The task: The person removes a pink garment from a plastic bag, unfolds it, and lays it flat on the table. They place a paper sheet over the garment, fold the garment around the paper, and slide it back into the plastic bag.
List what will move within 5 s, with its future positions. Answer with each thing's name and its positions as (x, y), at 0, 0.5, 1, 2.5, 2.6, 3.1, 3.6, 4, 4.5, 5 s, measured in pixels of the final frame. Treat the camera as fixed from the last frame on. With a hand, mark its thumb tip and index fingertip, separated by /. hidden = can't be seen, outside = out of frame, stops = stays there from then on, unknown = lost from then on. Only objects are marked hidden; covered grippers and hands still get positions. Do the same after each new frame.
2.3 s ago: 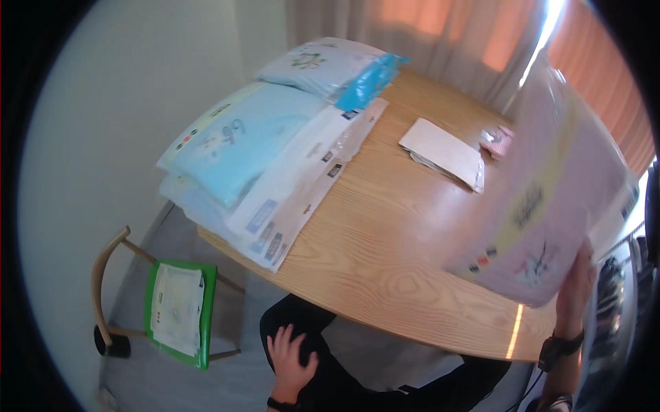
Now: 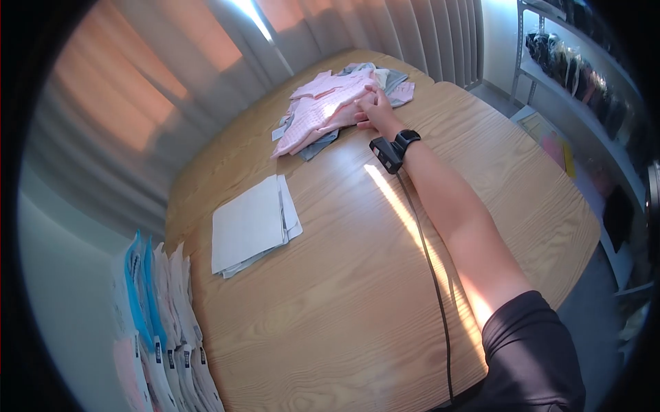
pink quilted top: (320, 88) (345, 106) (413, 164) (416, 332) (421, 348) stops
pink quilted pants: hidden hidden (379, 242) (421, 370) (419, 367) (431, 381) (439, 391) (432, 386) (434, 384) (439, 292)

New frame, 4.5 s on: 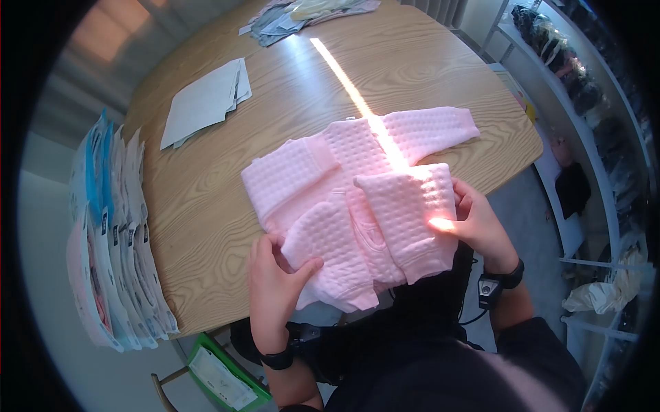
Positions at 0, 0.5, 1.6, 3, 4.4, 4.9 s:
pink quilted top: (345, 170) (345, 170) (369, 185) (426, 162) stops
pink quilted pants: (366, 235) (367, 124) (350, 65) stops
white paper sheet: (201, 103) (201, 103) (201, 103) (157, 56) (407, 163) (403, 160)
left hand: (315, 263)/(285, 245) (308, 138)/(266, 91) (266, 264)/(251, 240) (115, 102)/(118, 108) (350, 221)/(341, 206) (338, 220)/(321, 206)
right hand: (431, 219)/(426, 185) (447, 85)/(440, 61) (442, 140)/(434, 122) (489, 118)/(501, 95) (493, 198)/(493, 179) (491, 196)/(495, 171)

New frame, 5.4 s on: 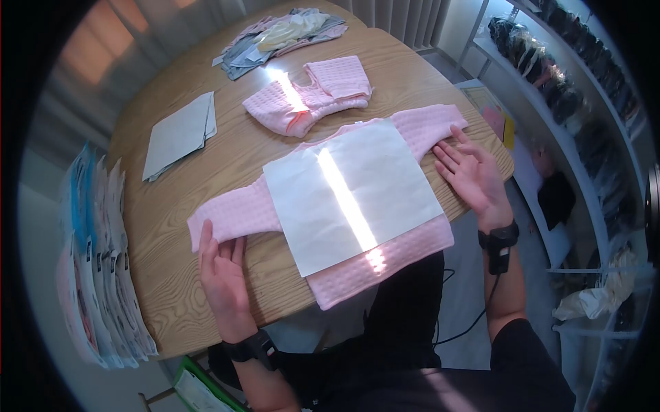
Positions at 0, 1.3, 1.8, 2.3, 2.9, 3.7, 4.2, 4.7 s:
pink quilted top: (361, 211) (269, 254) (245, 282) (229, 274) (233, 264) (235, 269) (238, 265) (232, 269)
white paper sheet: (352, 196) (277, 284) (263, 293) (241, 275) (248, 262) (251, 264) (256, 263) (251, 268)
left hand: (210, 241)/(210, 219) (237, 343)/(216, 334) (274, 369)/(263, 327) (240, 317)/(214, 289) (245, 295)/(222, 263) (237, 286)/(223, 256) (241, 281)/(231, 254) (228, 266)/(224, 245)
right hand: (461, 145)/(447, 132) (357, 255)/(337, 221) (336, 264)/(323, 225) (324, 242)/(320, 218) (306, 230)/(312, 218) (305, 230)/(309, 227) (310, 226)/(313, 228) (304, 245)/(300, 213)

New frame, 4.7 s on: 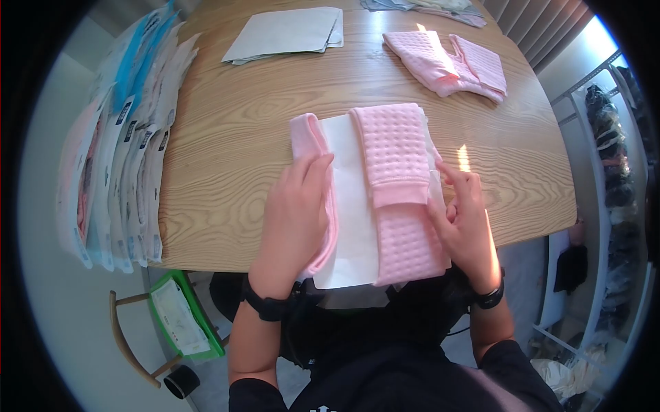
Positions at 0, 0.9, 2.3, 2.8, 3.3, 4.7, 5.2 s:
pink quilted top: (371, 196) (373, 191) (264, 224) (313, 182) (377, 180) (415, 218) (410, 236)
white paper sheet: (354, 201) (354, 194) (250, 200) (301, 168) (362, 188) (396, 218) (398, 232)
plastic bag with yellow label: (179, 318) (179, 318) (174, 318) (161, 343) (207, 353) (315, 149) (299, 180)
left hand: (330, 189)/(332, 162) (355, 219)/(335, 180) (205, 330)/(194, 327) (169, 365)/(155, 360) (182, 391)/(175, 379) (332, 242)/(323, 219) (333, 263)/(307, 231)
right hand: (431, 202)/(439, 168) (394, 275)/(379, 257) (284, 268)/(254, 252) (337, 239)/(314, 228) (407, 232)/(403, 204) (474, 274)/(473, 248) (478, 261)/(450, 267)

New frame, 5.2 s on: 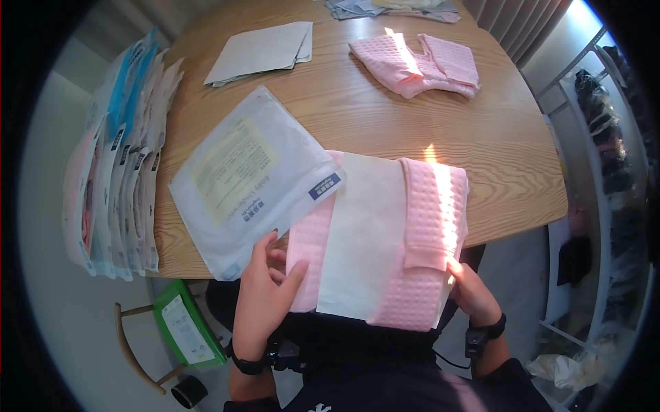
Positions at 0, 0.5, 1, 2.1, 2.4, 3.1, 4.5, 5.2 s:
pink quilted top: (376, 239) (390, 245) (420, 255) (399, 261) (399, 267) (372, 278) (362, 257) (368, 254)
white paper sheet: (364, 235) (377, 234) (418, 235) (390, 251) (388, 256) (372, 263) (338, 253) (344, 243)
plastic bag with yellow label: (247, 180) (247, 180) (247, 180) (247, 180) (247, 180) (247, 180) (225, 214) (239, 205)
left hand: (301, 267)/(277, 238) (337, 283)/(345, 235) (376, 293)/(406, 265) (360, 283)/(349, 235) (354, 285)/(375, 257) (261, 270)/(259, 250) (273, 276)/(284, 250) (290, 272)/(295, 236)
right hand: (452, 260)/(425, 267) (437, 281)/(420, 267) (451, 304)/(439, 278) (429, 308)/(410, 288) (427, 291)/(410, 276) (400, 300)/(387, 275) (393, 284)/(378, 265) (392, 284)/(382, 260)

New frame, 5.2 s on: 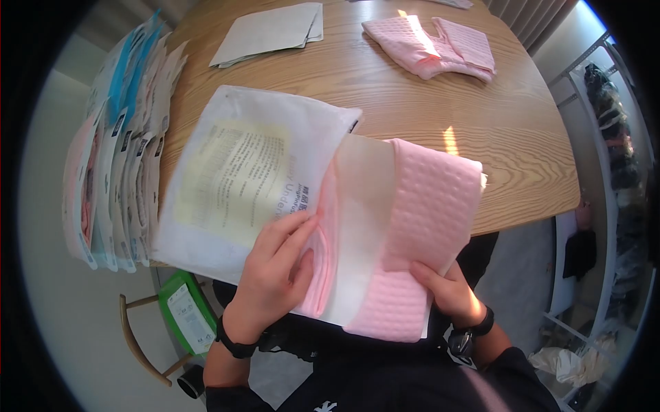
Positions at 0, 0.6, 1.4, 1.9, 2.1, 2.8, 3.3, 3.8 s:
white paper sheet: (361, 227) (353, 227) (382, 228) (390, 237) (387, 240) (371, 237) (379, 219) (362, 204)
plastic bag with yellow label: (251, 185) (248, 180) (257, 182) (258, 178) (254, 179) (293, 159) (291, 173) (300, 175)
left hand: (305, 257)/(312, 219) (323, 238)/(306, 199) (362, 274)/(378, 229) (286, 224)/(276, 191) (272, 228)/(268, 200) (287, 250)/(309, 211) (289, 268)/(310, 238) (324, 266)/(344, 229)
right hand: (412, 270)/(401, 244) (426, 254)/(401, 240) (409, 282)/(399, 258) (424, 276)/(404, 247) (426, 278)/(405, 253) (424, 272)/(406, 252) (425, 265)/(415, 241) (395, 276)/(380, 251)

